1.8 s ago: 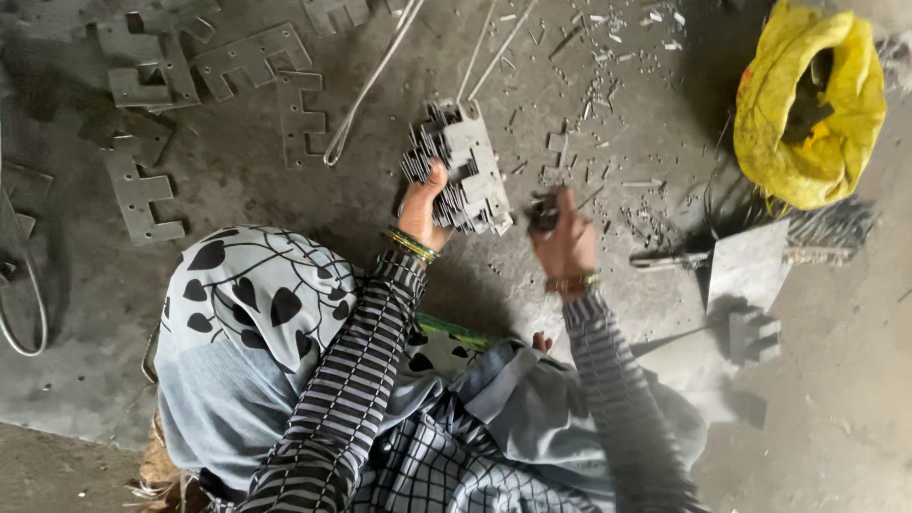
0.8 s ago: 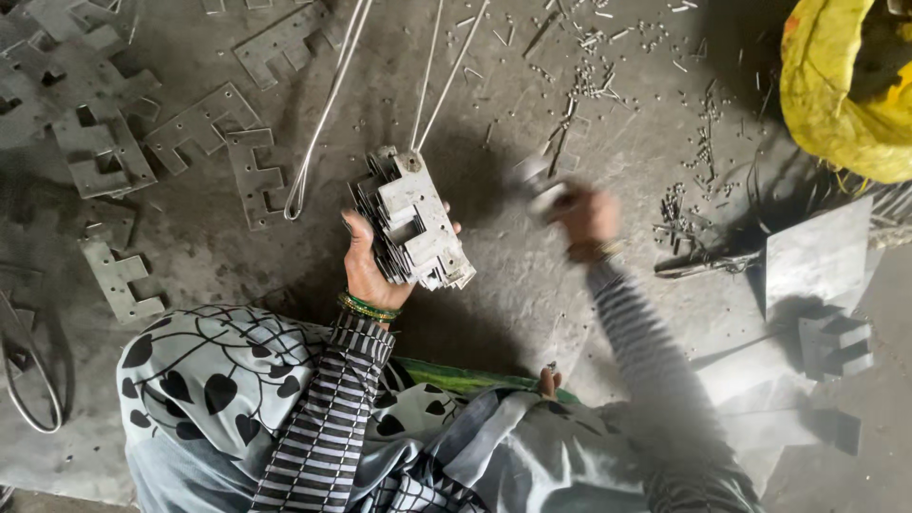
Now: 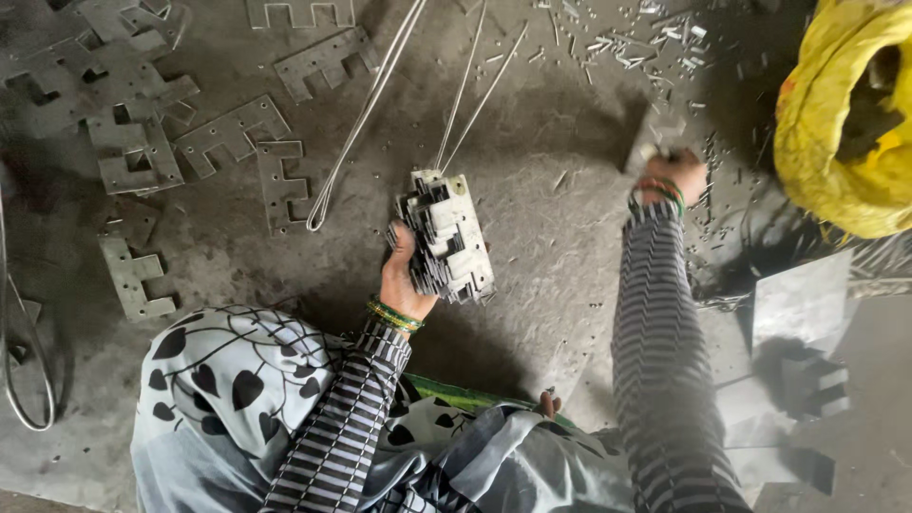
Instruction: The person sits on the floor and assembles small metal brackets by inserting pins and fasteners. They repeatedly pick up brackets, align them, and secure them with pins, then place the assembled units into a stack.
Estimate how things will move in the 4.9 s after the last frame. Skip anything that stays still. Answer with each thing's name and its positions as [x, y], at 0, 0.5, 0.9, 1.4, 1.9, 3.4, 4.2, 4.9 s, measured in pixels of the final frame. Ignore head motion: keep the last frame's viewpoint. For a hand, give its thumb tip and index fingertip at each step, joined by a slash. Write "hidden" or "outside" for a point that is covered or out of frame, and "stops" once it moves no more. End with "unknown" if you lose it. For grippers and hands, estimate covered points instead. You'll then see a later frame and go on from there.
thick stack of notched metal plates: [446, 237] [459, 340] [458, 436] [499, 444] [567, 450] [820, 436] [873, 506] [840, 476]
left hand: [398, 222]/[439, 206] [461, 237]/[481, 229] [460, 328]/[417, 260] [455, 331]/[458, 281] [461, 331]/[465, 277] [663, 420]/[716, 371] [779, 410]/[796, 411] unknown
right hand: [658, 153]/[668, 150] [472, 314]/[521, 272] [478, 346]/[500, 294] [477, 344]/[552, 302] [476, 339]/[520, 290] [721, 420]/[790, 418] [714, 453]/[774, 448] [705, 450]/[767, 441]

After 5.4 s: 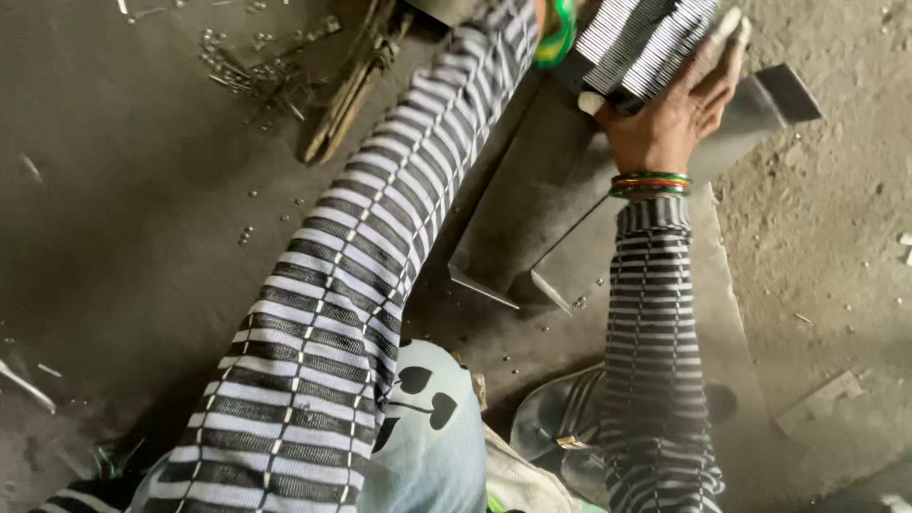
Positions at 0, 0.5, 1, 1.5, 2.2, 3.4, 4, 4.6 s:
thick stack of notched metal plates: [641, 43] [687, 20] outside outside outside outside hidden hidden
right hand: [600, 105]/[722, 29] [617, 86]/[749, 24] [415, 427]/[434, 360] [125, 512]/[101, 486] outside [146, 451]/[129, 404] outside unknown

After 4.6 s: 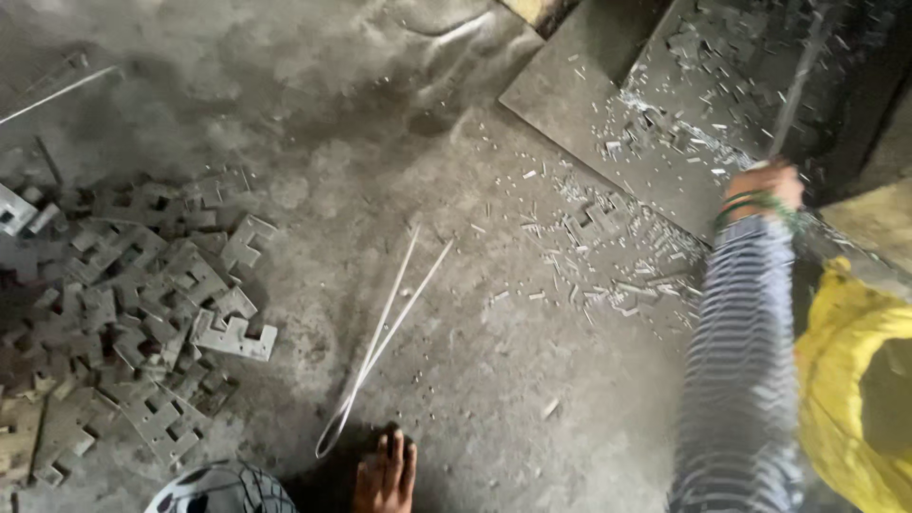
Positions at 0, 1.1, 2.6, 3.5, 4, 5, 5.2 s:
long wire tongs: [801, 78] [817, 133] [796, 181] [820, 29] [738, 111] [727, 476] [792, 315]
heap of loose notched metal plates: [741, 78] [705, 174] [694, 203] [677, 163] [703, 190] outside [687, 392]
left hand: [403, 473]/[409, 444] [406, 486]/[411, 440] [416, 473]/[417, 435] [419, 470]/[421, 443] [415, 494]/[418, 445] outside/[429, 485] outside/[418, 480]
right hand: [775, 156]/[776, 173] [754, 239]/[769, 222] [728, 304]/[737, 287] [777, 84]/[778, 78] [696, 249]/[714, 253] outside outside/[714, 489]

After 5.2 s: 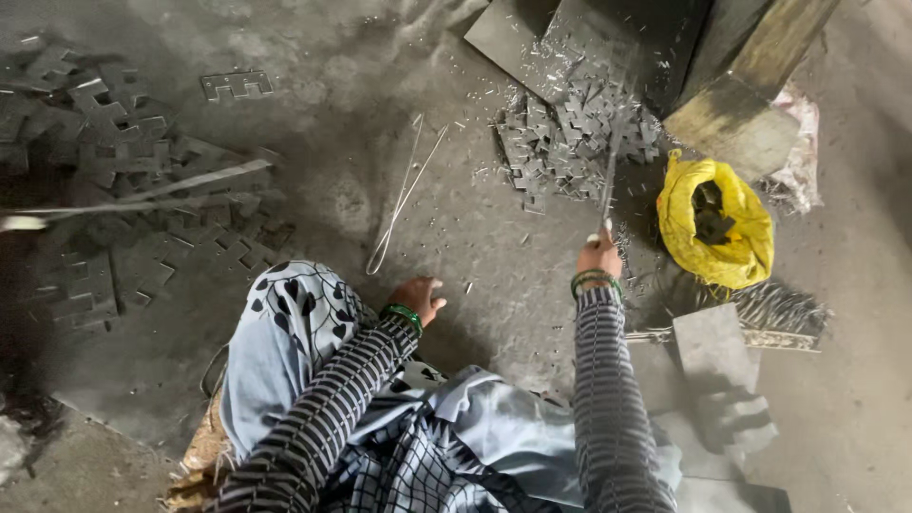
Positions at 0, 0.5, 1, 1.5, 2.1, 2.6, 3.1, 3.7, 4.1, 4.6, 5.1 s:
long wire tongs: [617, 128] [575, 369] [619, 189] [608, 287] [666, 272] [669, 220] [618, 316] [606, 281] [599, 327] [636, 242] [593, 297]
heap of loose notched metal plates: [573, 135] [570, 138] [570, 138] [570, 138] [570, 138] [585, 161] [579, 156] [572, 206] [559, 171] [566, 184] [522, 170]
left hand: [441, 302]/[435, 284] [460, 307]/[453, 288] [449, 310]/[445, 293] [572, 279]/[553, 266] [622, 323]/[620, 311] [582, 232]/[581, 205] [570, 368]/[561, 327] [557, 273]/[553, 234] [560, 358]/[551, 308] [590, 282]/[593, 239] [575, 352]/[572, 290]
right hand: [595, 241]/[599, 227] [591, 471]/[595, 452] [602, 318]/[611, 304] [587, 472]/[594, 450] [596, 468]/[605, 441] [565, 377]/[569, 356] [565, 466]/[570, 441] [549, 425]/[557, 391] [547, 456]/[557, 423] [554, 391]/[563, 369] [542, 452]/[549, 422]

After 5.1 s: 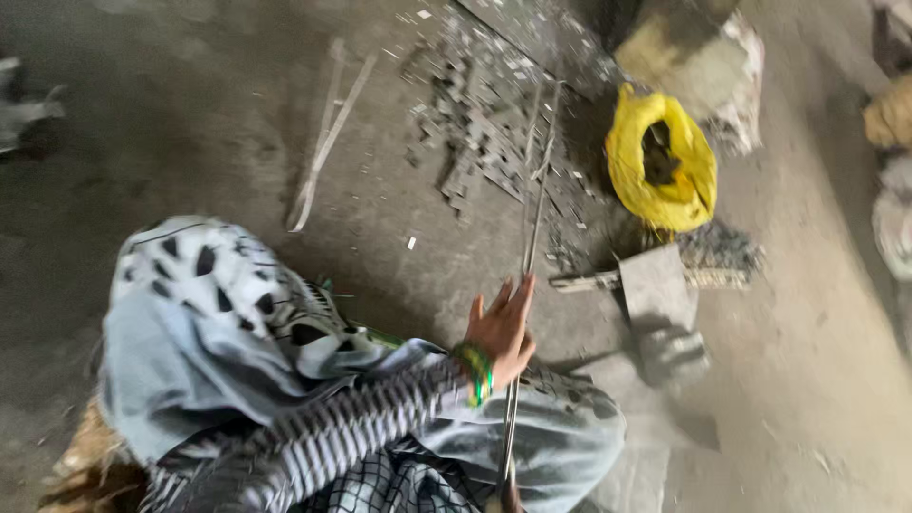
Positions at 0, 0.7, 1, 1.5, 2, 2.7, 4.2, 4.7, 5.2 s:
long wire tongs: [527, 278] [433, 102] [374, 192] stops
short wire tongs: [323, 138] [323, 138] [331, 136] [360, 106] [482, 126] [487, 148] [583, 214] [516, 238] [408, 178]
heap of loose notched metal plates: [484, 128] [484, 128] [484, 128] [484, 128] [506, 148] [515, 172] [522, 218] [491, 220] [479, 215]
left hand: [528, 339]/[526, 274] [341, 206]/[315, 192] [328, 182]/[310, 166] [343, 183]/[331, 166] [404, 259]/[395, 237] [398, 249]/[374, 220] [426, 267]/[408, 241] [423, 257]/[409, 233] [346, 231]/[336, 214]
right hand: [493, 445]/[502, 414] [393, 235]/[403, 223] [356, 232]/[363, 222] [394, 206]/[387, 200] [497, 208]/[503, 194] [509, 241]/[512, 219] [567, 258]/[570, 253] [498, 305]/[511, 284] [395, 230]/[394, 225]

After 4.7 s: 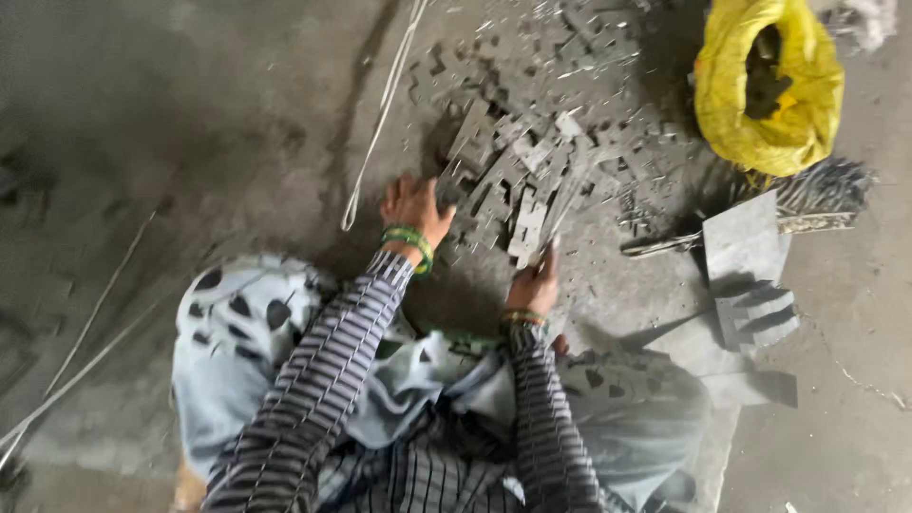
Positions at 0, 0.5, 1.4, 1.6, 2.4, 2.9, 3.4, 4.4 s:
short wire tongs: [567, 192] [428, 113] [376, 150] stops
small bunch of notched metal plates: hidden hidden [389, 185] [379, 190] [382, 215] [422, 237] [415, 214] [404, 196]
left hand: [450, 210]/[430, 180] [354, 201]/[339, 179] [389, 178]/[412, 185] [391, 177]/[398, 195] [386, 192]/[404, 219] [412, 194]/[448, 222] [394, 183]/[422, 192] [405, 179]/[429, 193]
right hand: [537, 259]/[553, 234] [413, 174]/[412, 166] [464, 213]/[463, 186] [478, 220]/[490, 208] [487, 256]/[466, 237] [495, 233]/[475, 215] [484, 218]/[477, 204] [494, 236]/[485, 215]

